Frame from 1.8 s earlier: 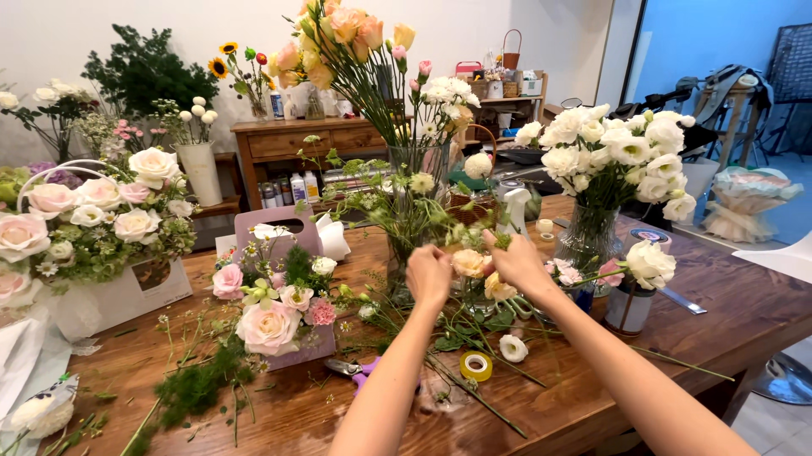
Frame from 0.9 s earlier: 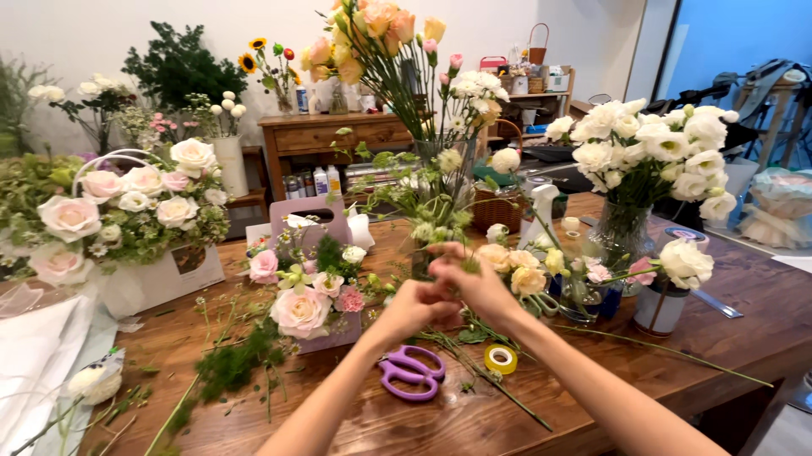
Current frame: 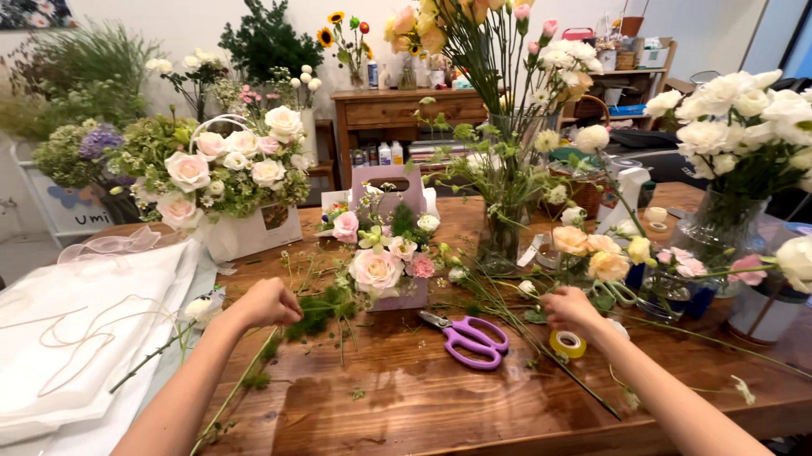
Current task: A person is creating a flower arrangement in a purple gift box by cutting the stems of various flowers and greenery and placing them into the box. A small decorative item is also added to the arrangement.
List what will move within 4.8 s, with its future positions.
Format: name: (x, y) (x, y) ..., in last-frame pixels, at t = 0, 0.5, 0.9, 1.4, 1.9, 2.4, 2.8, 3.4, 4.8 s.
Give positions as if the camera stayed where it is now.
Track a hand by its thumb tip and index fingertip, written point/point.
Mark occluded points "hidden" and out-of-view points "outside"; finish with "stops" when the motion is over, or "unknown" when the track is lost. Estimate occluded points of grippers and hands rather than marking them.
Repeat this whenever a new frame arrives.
thin green lace flower stem: (609, 357) (610, 357) (580, 358) (596, 347) (602, 352) (597, 356) (595, 360) (616, 367) (441, 250)
left hand: (300, 322)/(302, 316) (293, 311)/(296, 304) (317, 282)/(317, 275) (291, 275)/(265, 262) (537, 257)/(506, 237) (545, 263)/(555, 260) (415, 303)/(417, 299) (261, 316)/(260, 297) (448, 243)/(444, 240)
right hand: (540, 298)/(550, 293) (532, 299)/(533, 294) (473, 336)/(469, 325) (525, 310)/(522, 294) (537, 307)/(530, 296) (526, 305)/(519, 299) (502, 331)/(494, 328) (567, 323)/(567, 322) (453, 278)/(455, 271)

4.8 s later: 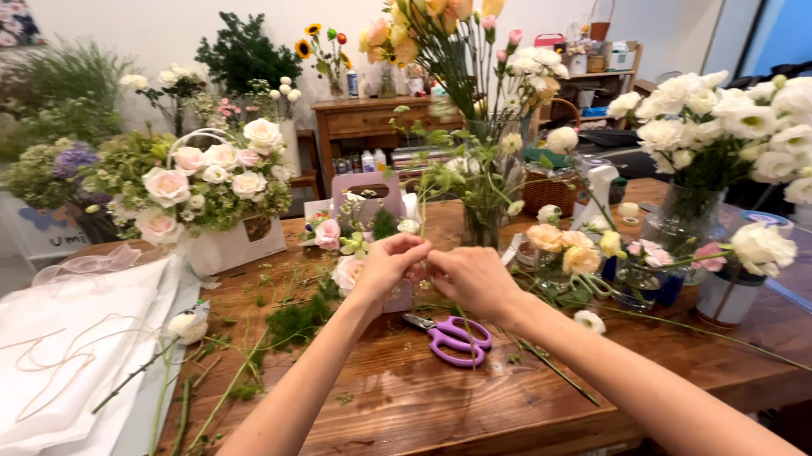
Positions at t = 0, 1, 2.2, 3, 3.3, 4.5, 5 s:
purple-handled scissors: (453, 338) (451, 341) (398, 352) (433, 350) (432, 351) (428, 351) (427, 342)
thin green lace flower stem: (425, 253) (339, 340) (326, 338) (286, 247) (306, 235) (324, 235) (306, 157)
left hand: (432, 247)/(428, 244) (334, 332)/(337, 335) (334, 339)/(334, 342) (300, 265)/(303, 268) (311, 253)/(314, 259) (332, 250)/(329, 258) (313, 177)/(311, 176)
right hand: (438, 281)/(439, 274) (450, 351)/(444, 324) (384, 379)/(394, 329) (436, 361)/(424, 328) (438, 364)/(426, 332) (436, 363)/(423, 328) (397, 207)/(396, 211)

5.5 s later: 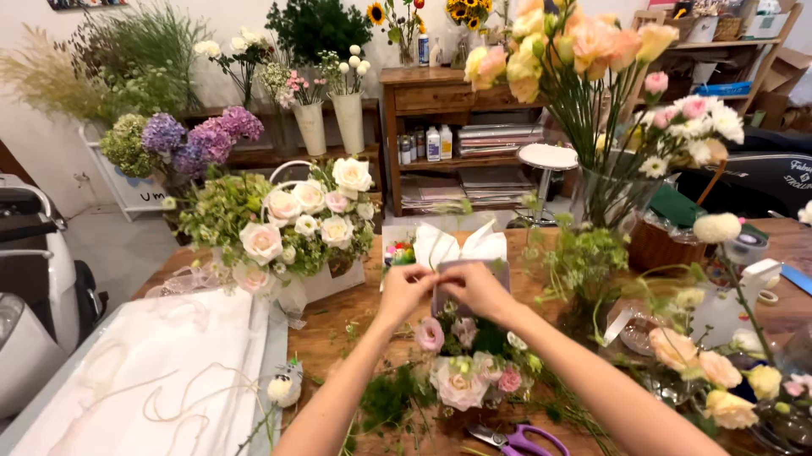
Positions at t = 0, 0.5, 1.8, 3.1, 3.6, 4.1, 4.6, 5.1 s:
thin green lace flower stem: (436, 253) (437, 269) (457, 305) (455, 310) (452, 315) (452, 320) (457, 318) (460, 315)
left hand: (442, 280)/(440, 277) (438, 285)/(430, 287) (441, 306)/(432, 304) (445, 318)/(439, 320) (443, 330)/(439, 326) stops
right hand: (439, 291)/(432, 285) (444, 311)/(441, 311) (457, 329)/(453, 335) (456, 348)/(464, 350) (462, 366)/(474, 361) (468, 374)/(479, 370) (469, 368)/(478, 364) (472, 366)/(475, 362)

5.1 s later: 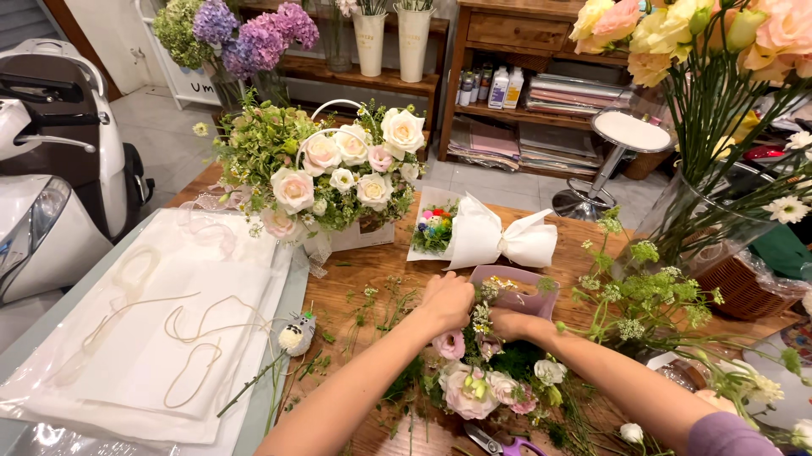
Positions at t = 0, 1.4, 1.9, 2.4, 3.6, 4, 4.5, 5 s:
left hand: (463, 314)/(465, 311) (468, 309)/(469, 309) (471, 308)/(470, 308) (473, 310)/(470, 310) (470, 316)/(470, 316) (469, 317)/(470, 318) (454, 308)/(469, 314) (475, 311)/(482, 310)
right hand: (487, 340)/(492, 334) (485, 345)/(494, 338) (487, 344)/(495, 340) (484, 346)/(493, 339) (486, 348)/(490, 341) (480, 347)/(480, 341) (501, 344)/(493, 344) (510, 327)/(498, 323)

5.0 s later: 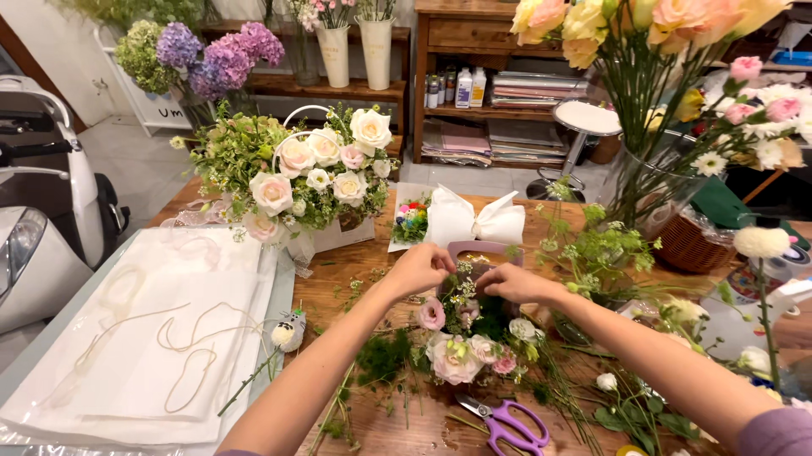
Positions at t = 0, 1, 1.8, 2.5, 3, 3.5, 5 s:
thin green lace flower stem: (464, 274) (450, 281) (442, 276) (447, 280) (446, 277) (449, 280) (445, 285)
left hand: (448, 277)/(455, 276) (434, 291)/(433, 286) (439, 286)/(443, 283) (449, 293)/(448, 289) (437, 270)/(446, 263) (441, 286)/(443, 286) (440, 287)/(441, 284)
right hand: (483, 291)/(473, 290) (470, 288)/(455, 277) (455, 290)/(453, 288) (452, 279)/(454, 282) (464, 293)/(443, 280) (470, 306)/(454, 306) (446, 278)/(444, 277)

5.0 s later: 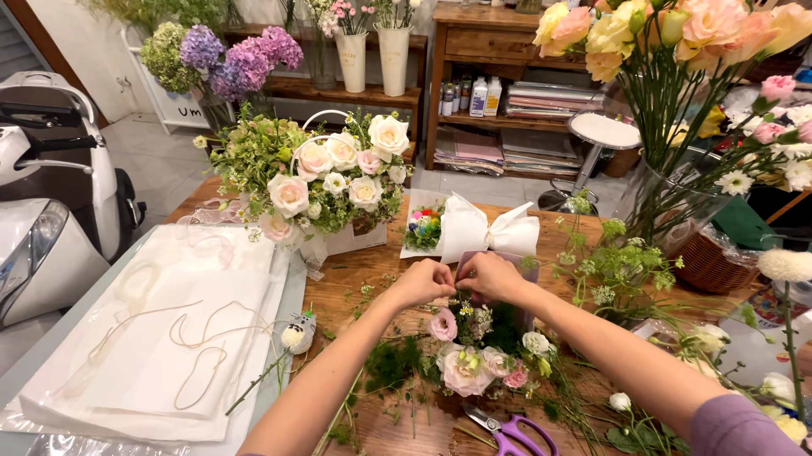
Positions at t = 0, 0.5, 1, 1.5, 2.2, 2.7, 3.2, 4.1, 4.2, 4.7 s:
thin green lace flower stem: (457, 291) (460, 294) (460, 290) (472, 283) (483, 280) (473, 285) (479, 279) (482, 276) (476, 273) (474, 277)
left hand: (452, 293)/(453, 291) (451, 297)/(452, 294) (434, 292)/(436, 291) (449, 280)/(448, 278) (461, 317)/(476, 311) (456, 299)/(456, 296) (468, 288)/(471, 286) (467, 289)/(470, 291) (465, 287)/(469, 290) (453, 262)/(466, 258)
right hand: (458, 285)/(456, 283) (464, 280)/(467, 279) (466, 280)/(465, 281) (488, 281)/(478, 277) (497, 296)/(493, 303) (490, 313)/(481, 318) (497, 276)/(494, 281) (499, 288)/(487, 287) (493, 288)/(479, 287) (489, 274)/(479, 267)

